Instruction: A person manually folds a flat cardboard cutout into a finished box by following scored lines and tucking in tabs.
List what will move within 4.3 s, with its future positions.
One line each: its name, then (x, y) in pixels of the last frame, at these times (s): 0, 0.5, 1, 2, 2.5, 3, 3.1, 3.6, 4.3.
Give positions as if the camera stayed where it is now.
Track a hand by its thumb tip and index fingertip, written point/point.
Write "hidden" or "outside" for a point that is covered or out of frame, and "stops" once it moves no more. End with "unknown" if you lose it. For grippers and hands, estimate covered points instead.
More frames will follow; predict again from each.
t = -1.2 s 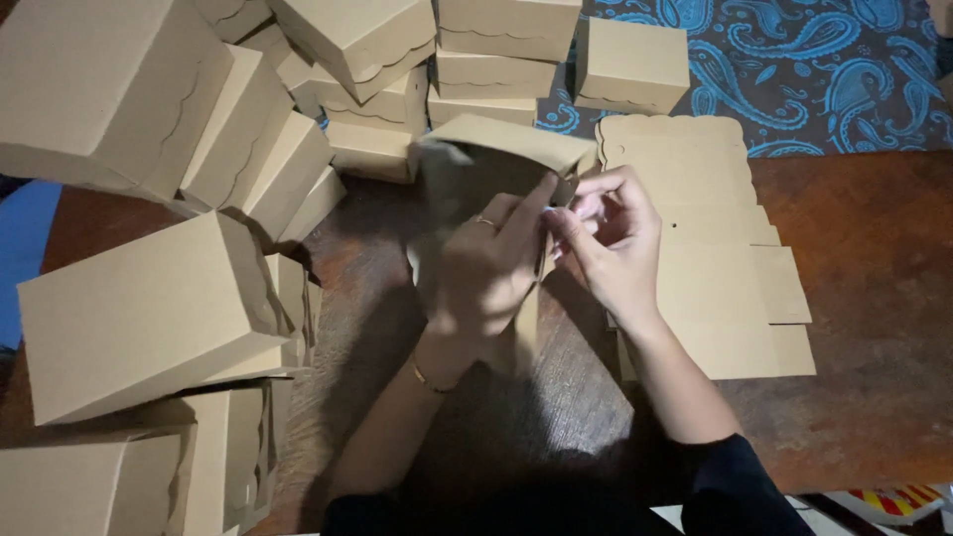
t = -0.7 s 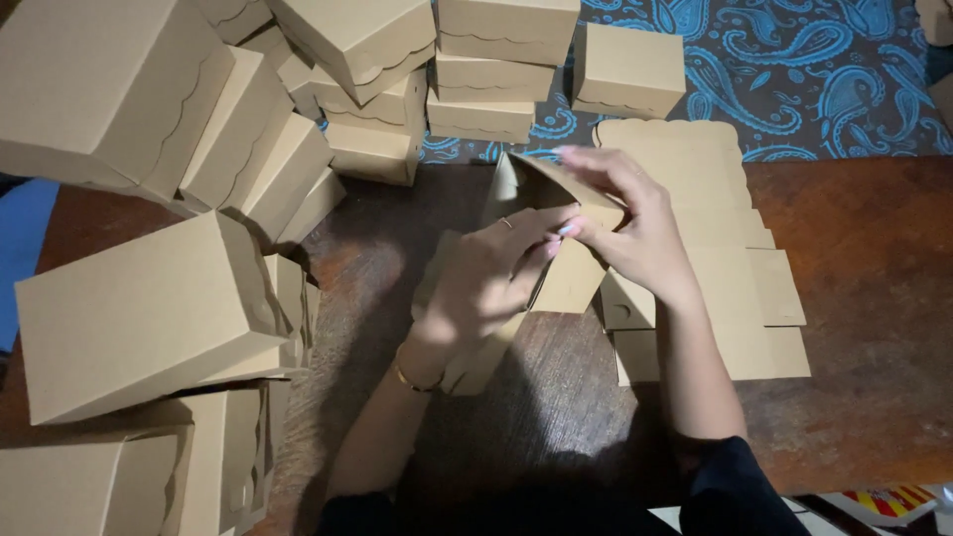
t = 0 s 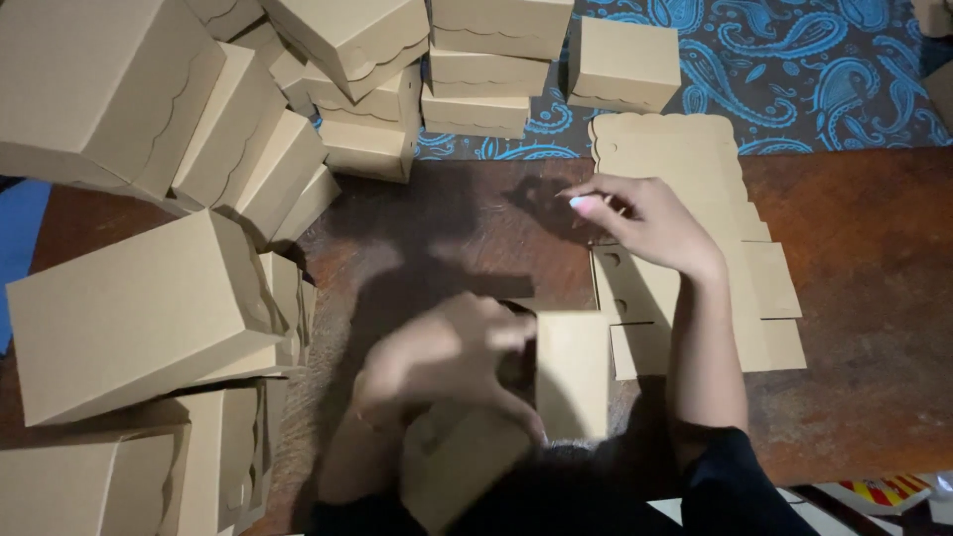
brown cardboard box with scalloped lid: (514, 402) (552, 436) (525, 412) (542, 319) (508, 210) (507, 244) (508, 241) (505, 265) (502, 266)
left hand: (538, 444)/(542, 346) (521, 403)/(551, 287) (472, 391)/(470, 258) (445, 281)/(420, 225) (459, 215)/(424, 136) (442, 226)/(440, 201) (440, 230)/(443, 205) (422, 289)/(446, 229) (450, 291)/(427, 261)
right hand: (575, 210)/(562, 209) (655, 423)/(605, 407) (588, 494)/(585, 485) (545, 230)/(563, 258) (565, 213)/(557, 180) (582, 234)/(575, 218) (582, 232)/(573, 215) (587, 253)/(555, 227) (555, 272)/(563, 231)

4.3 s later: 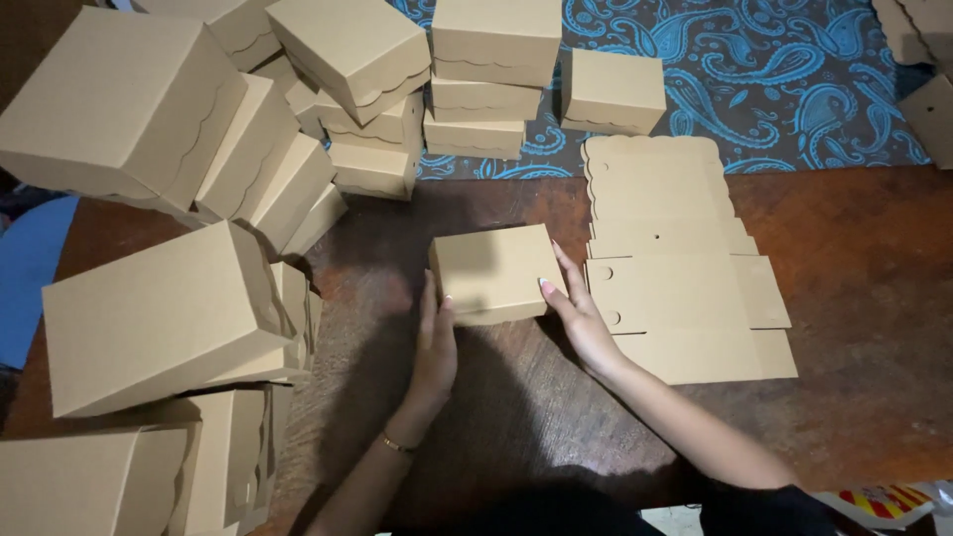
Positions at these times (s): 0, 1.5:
brown cardboard box with scalloped lid: (497, 274) (563, 204)
left hand: (447, 297)/(426, 270) (511, 347)/(483, 284)
right hand: (547, 280)/(555, 242) (630, 207)/(607, 208)

